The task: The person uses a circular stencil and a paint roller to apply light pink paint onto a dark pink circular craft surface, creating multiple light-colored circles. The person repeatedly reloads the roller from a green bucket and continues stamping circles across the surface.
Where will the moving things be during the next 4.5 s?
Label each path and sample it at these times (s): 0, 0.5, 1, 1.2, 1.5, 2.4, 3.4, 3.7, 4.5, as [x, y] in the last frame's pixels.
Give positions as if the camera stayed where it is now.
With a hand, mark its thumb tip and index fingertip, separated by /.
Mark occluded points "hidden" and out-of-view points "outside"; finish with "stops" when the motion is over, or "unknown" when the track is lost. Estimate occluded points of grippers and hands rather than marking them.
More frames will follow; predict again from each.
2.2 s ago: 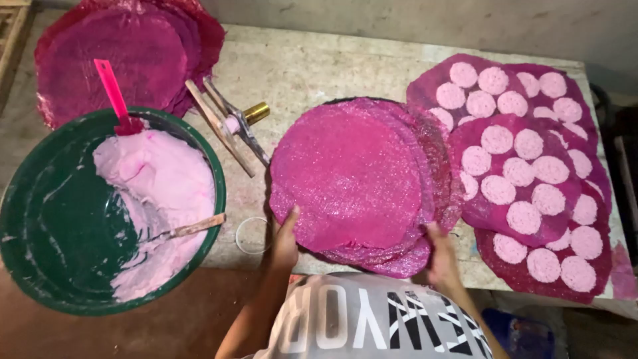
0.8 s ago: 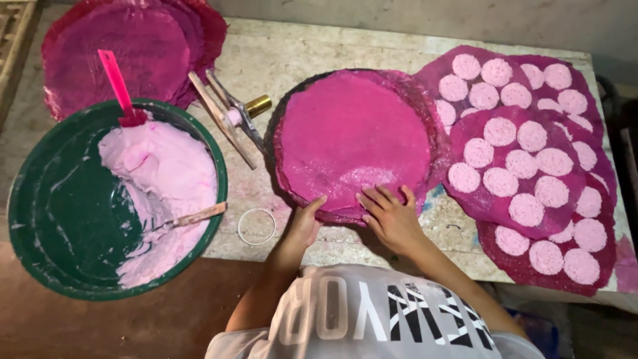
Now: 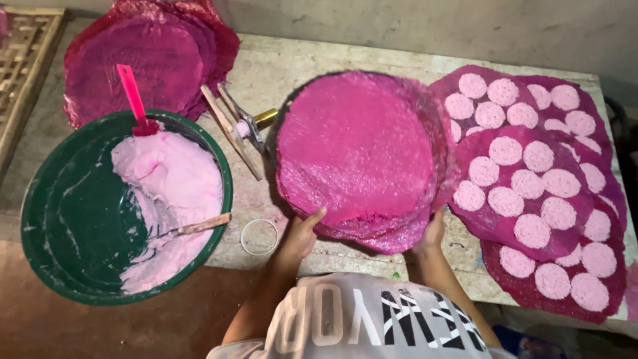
stack of magenta mesh sheets on a dark round tray: [361, 160] [352, 181] [353, 167] stops
wooden hand press with brass cylinder: [240, 129] [240, 129] [241, 129] [237, 121] [283, 95] [331, 172] [315, 175] [333, 168] [366, 153]
white ring stencil: [259, 236] [259, 236] [259, 236] [275, 245] [313, 220] [315, 194] [315, 194] [315, 194] [320, 199]
left hand: [323, 211]/[321, 194] [270, 244]/[261, 237] [244, 249]/[240, 243] [257, 243]/[250, 236] [293, 216]/[289, 209] [241, 139]/[261, 138] [238, 141]/[256, 148] [256, 137]/[270, 144] [325, 222]/[304, 169]
right hand: [439, 192]/[417, 182] [423, 196]/[437, 182] [244, 154]/[245, 120] [241, 139]/[252, 100] [299, 115]/[290, 111] [356, 161]/[378, 196] [338, 174]/[358, 201] [350, 165]/[373, 192] [402, 188]/[383, 203]

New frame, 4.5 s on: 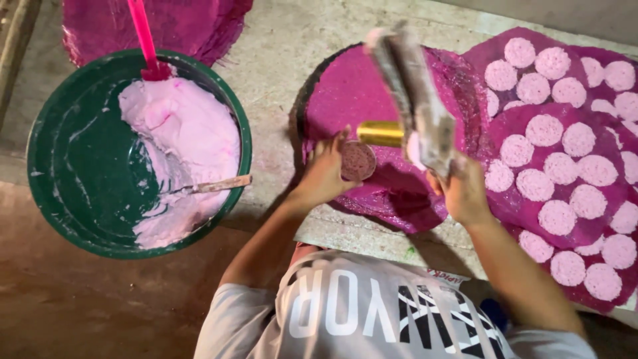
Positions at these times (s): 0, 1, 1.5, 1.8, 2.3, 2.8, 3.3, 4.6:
wooden hand press with brass cylinder: [417, 115] [413, 299] [295, 337] [164, 246] [58, 213] [53, 221] [58, 221] [54, 217]
white ring stencil: [355, 162] [367, 107] stops
bright pink plastic spatula: [147, 38] [147, 38] [147, 38] [147, 38] [147, 38] [156, 36] [256, 172] [208, 178]
left hand: [359, 186]/[342, 127] [384, 293]/[394, 276] [263, 330]/[275, 297] [163, 271]/[149, 244] [98, 216]/[77, 202] [91, 218]/[67, 206] [95, 218]/[72, 207] [98, 213]/[74, 205]
right hand: [463, 159]/[430, 173] [463, 314]/[453, 251] [385, 336]/[384, 301] [261, 129]/[233, 140] [191, 127]/[178, 111] [161, 51]/[170, 42] [274, 172]/[249, 194] [219, 182]/[225, 185]

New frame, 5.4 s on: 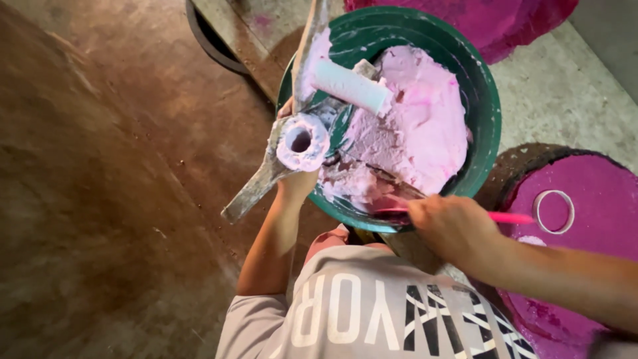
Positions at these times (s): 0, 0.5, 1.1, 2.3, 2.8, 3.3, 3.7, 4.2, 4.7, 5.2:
wooden hand press with brass cylinder: [302, 122] [300, 119] [302, 120] [304, 125] [305, 117] [305, 117] [305, 121] [301, 124] [301, 118] [390, 154]
bright pink plastic spatula: [444, 211] [401, 208] [369, 161] [453, 125] stops
long paste-covered metal knife: [404, 185] [404, 185] hidden [464, 198] [512, 188] [495, 166] [419, 190] [415, 239] [424, 247] outside
left hand: [320, 136]/[312, 117] [319, 135]/[310, 117] [320, 136]/[312, 119] [321, 133]/[311, 117] [322, 130]/[312, 114] [321, 129]/[310, 115] [323, 128]/[311, 115] [320, 131]/[305, 114] [320, 126]/[304, 102] [378, 154]/[391, 112]
right hand: [425, 217]/[429, 216] [385, 217]/[384, 212] [356, 170]/[364, 171] [459, 185]/[451, 177] [594, 220]/[529, 184] [520, 180]/[510, 171] [419, 197]/[406, 168] [436, 236]/[421, 217] [418, 221]/[393, 208] [522, 215]/[503, 216]

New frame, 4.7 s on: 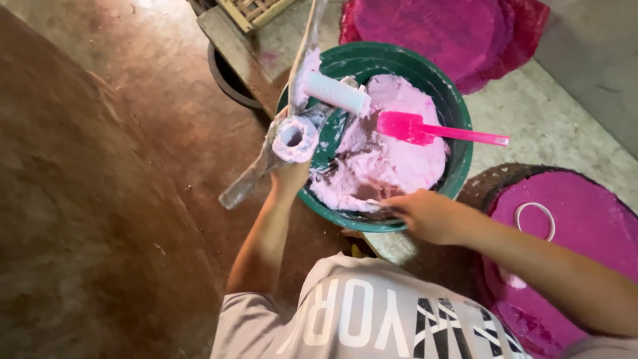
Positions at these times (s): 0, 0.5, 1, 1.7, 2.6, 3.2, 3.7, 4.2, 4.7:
wooden hand press with brass cylinder: [296, 122] [372, 151] [355, 139] [364, 120] [360, 154] [372, 153] [355, 141] [346, 143] [367, 157]
long paste-covered metal knife: [389, 208] [460, 186] [502, 203] [419, 203] [498, 208] [507, 187] [496, 211] [487, 201] [458, 199]
left hand: [312, 129]/[299, 108] [362, 153]/[371, 114] [365, 163]/[358, 130] [378, 149]/[368, 119] [370, 177]/[368, 132] [359, 165]/[363, 119] [357, 151]/[351, 108] [351, 158]/[341, 108] [357, 159]/[360, 119]
right hand: [403, 219]/[381, 207] [487, 201]/[474, 206] [514, 231]/[487, 193] [436, 198]/[429, 167] [495, 225]/[474, 186] [509, 208]/[474, 176] [484, 221]/[471, 201] [489, 220]/[467, 187] [396, 212]/[402, 188]

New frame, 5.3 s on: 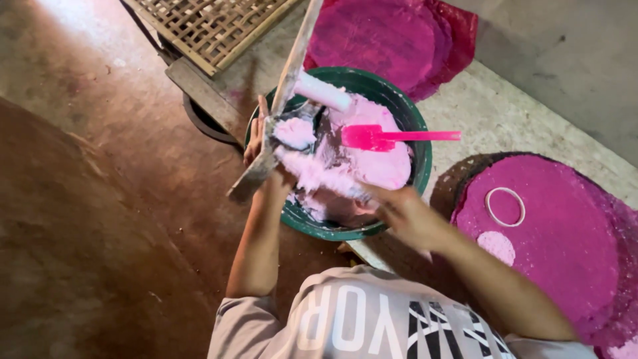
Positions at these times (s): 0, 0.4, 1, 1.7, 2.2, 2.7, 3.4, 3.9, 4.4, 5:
stack of magenta mesh sheets on a dark round tray: [540, 244] [540, 244] [540, 244] [540, 244] [517, 247] [564, 244] stops
wooden hand press with brass cylinder: [286, 125] [289, 111] [493, 234] [535, 296] [628, 340] outside [534, 288] [537, 263] [531, 262] [518, 256]
white ring stencil: [505, 207] [505, 207] [505, 207] [505, 207] [505, 207] [495, 245] [490, 259] stops
long paste-covered metal knife: [359, 194] [355, 178] [385, 185] stops
left hand: [300, 137]/[278, 110] [301, 122]/[280, 97] [428, 266]/[450, 247] [512, 320]/[535, 304] [446, 202]/[446, 176] [456, 263]/[475, 236] [519, 190]/[563, 209] [492, 175]/[505, 178] [485, 184]/[497, 186] [481, 176]/[493, 180]
right hand: [381, 204]/[362, 175] [372, 194]/[357, 169] [597, 230]/[587, 146] [582, 356]/[619, 272] outside/[559, 336] outside/[586, 340] [579, 355]/[508, 327] [582, 294]/[538, 326] [566, 288]/[546, 324] [546, 281]/[527, 318]

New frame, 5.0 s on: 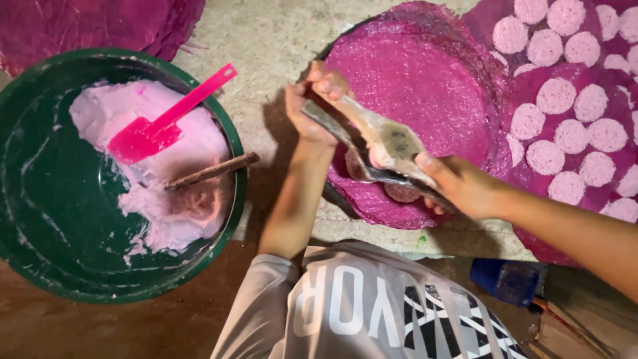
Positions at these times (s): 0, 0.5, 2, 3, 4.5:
wooden hand press with brass cylinder: [385, 148] [392, 135] [503, 158] [496, 160] [361, 88]
white ring stencil: [365, 164] [365, 164] [347, 117] stops
left hand: [301, 83]/[314, 80] [304, 73]/[319, 73] [349, 133]/[335, 79] [339, 180]/[343, 171] [273, 44]/[293, 51]
right hand: [421, 155]/[425, 194] [425, 143]/[430, 177] [526, 221]/[466, 189] [518, 222]/[464, 188] [401, 90]/[415, 120]

